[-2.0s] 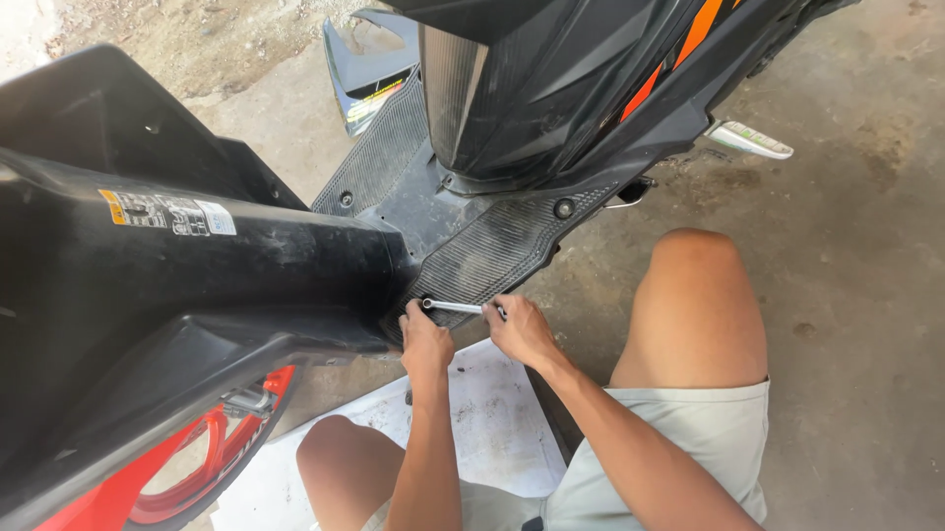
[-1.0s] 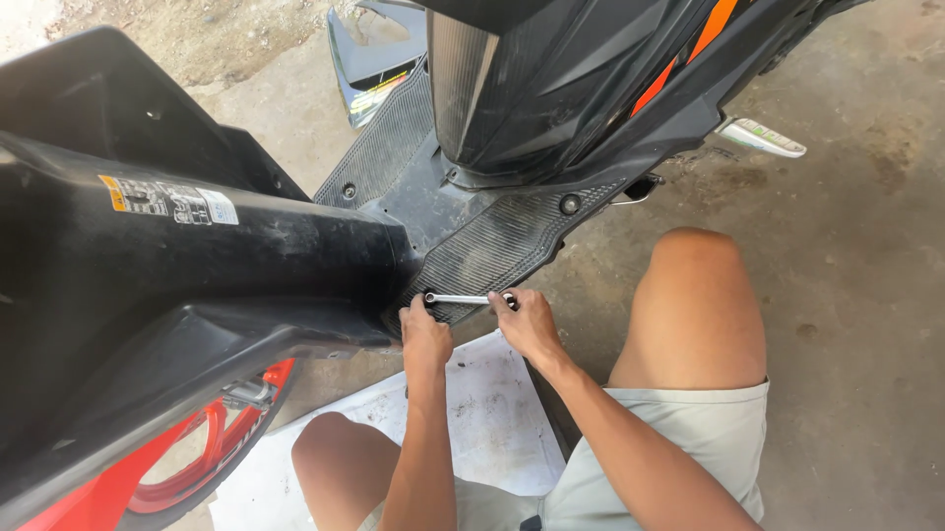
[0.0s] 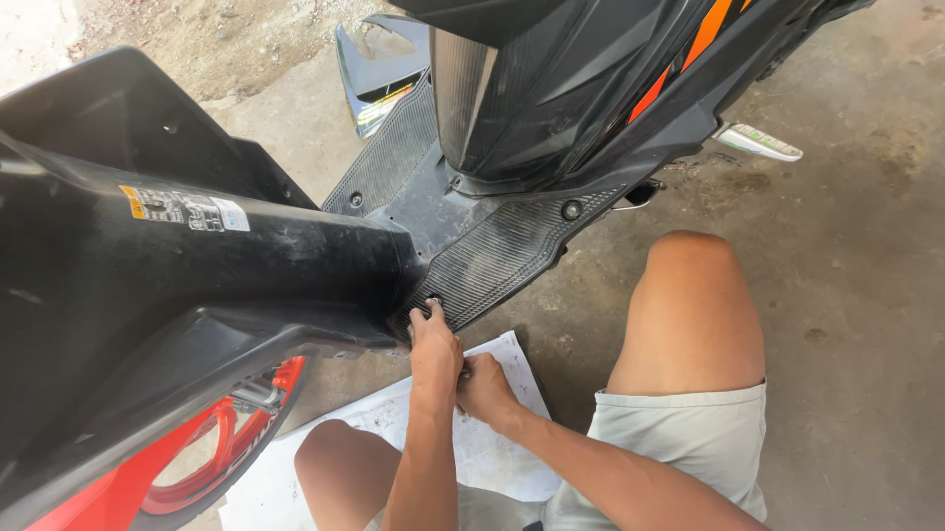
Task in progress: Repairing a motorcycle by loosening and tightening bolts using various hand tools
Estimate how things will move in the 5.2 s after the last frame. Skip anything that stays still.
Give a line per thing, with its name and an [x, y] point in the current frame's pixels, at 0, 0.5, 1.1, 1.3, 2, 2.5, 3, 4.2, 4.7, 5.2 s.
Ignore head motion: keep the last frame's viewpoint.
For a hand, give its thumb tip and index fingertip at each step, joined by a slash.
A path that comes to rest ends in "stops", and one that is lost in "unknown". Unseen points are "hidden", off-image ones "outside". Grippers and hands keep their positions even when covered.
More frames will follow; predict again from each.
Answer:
silver ring wrench: [452, 341] [469, 302] [448, 337] [448, 334] [447, 334] [466, 320] [458, 329] [450, 331] [452, 328] [458, 322]
right hand: [449, 378]/[454, 400] [495, 294]/[499, 311] [450, 378]/[455, 397] [461, 365]/[464, 386] [456, 372]/[456, 387] [485, 335]/[485, 344] [475, 343]/[470, 352] [461, 354]/[457, 363] [466, 359]/[462, 367] [476, 336]/[476, 352]

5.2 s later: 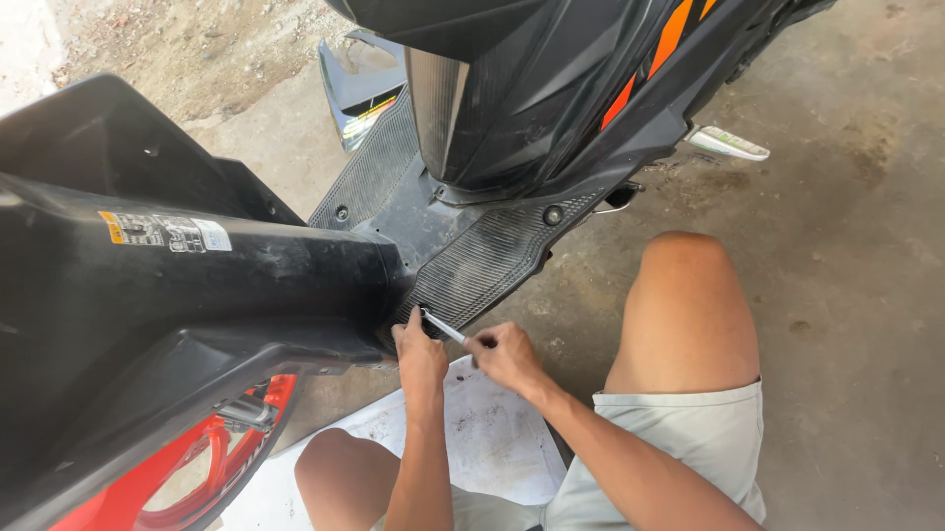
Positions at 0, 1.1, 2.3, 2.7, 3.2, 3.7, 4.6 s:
silver ring wrench: [450, 330] [437, 341] [461, 310] [446, 337] [457, 319] [445, 336] [447, 340]
left hand: [432, 346]/[422, 309] [432, 353]/[431, 321] [431, 338]/[420, 308] [435, 342]/[426, 306] [432, 343]/[420, 312] [435, 344]/[423, 304] [435, 353]/[435, 358]
right hand: [469, 344]/[469, 359] [449, 371]/[455, 396] [483, 310]/[481, 316] [462, 367]/[461, 380] [475, 328]/[478, 341] [460, 356]/[459, 366] [447, 375]/[443, 390]

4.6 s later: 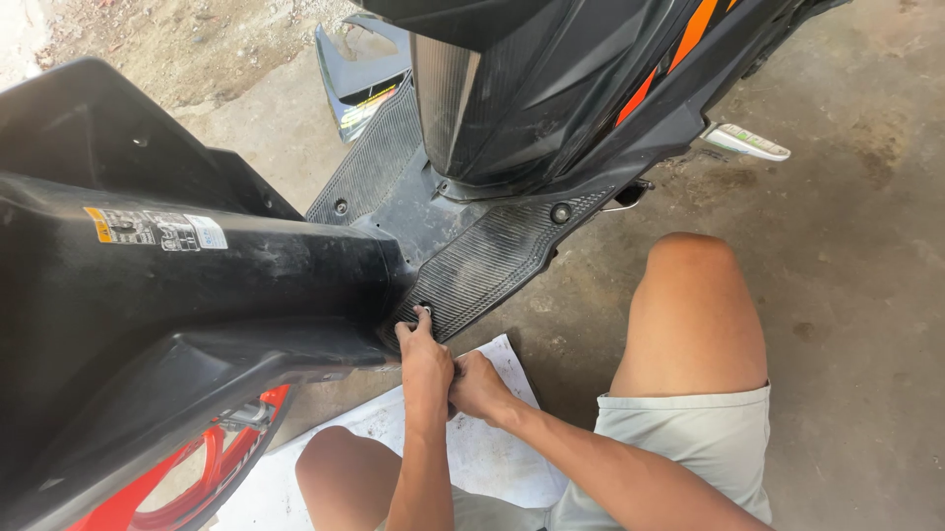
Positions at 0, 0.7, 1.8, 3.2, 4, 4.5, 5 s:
silver ring wrench: [442, 345] [456, 327] [445, 344] [439, 343] [453, 335] [436, 343] [440, 341]
left hand: [430, 354]/[429, 359] [432, 353]/[429, 334] [424, 346]/[426, 329] [433, 352]/[421, 328] [426, 351]/[423, 328] [434, 346]/[422, 310] [440, 345]/[419, 307]
right hand: [442, 381]/[438, 397] [475, 341]/[471, 355] [460, 364]/[456, 379] [448, 371]/[445, 390] [467, 340]/[465, 359] [446, 383]/[447, 393] [456, 371]/[455, 386]

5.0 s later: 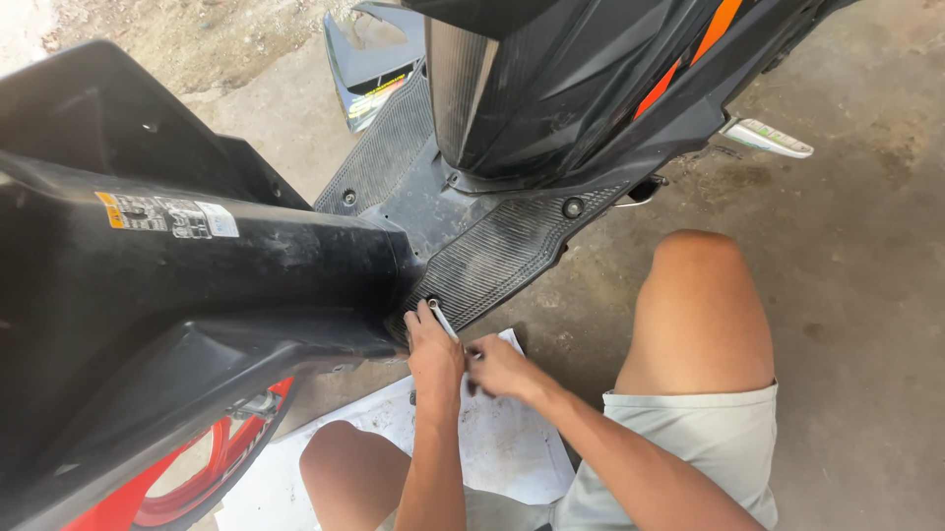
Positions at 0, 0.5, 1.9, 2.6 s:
right hand: [466, 362]/[464, 377] [479, 345]/[477, 369] [447, 363]/[453, 386] [473, 348]/[472, 370]

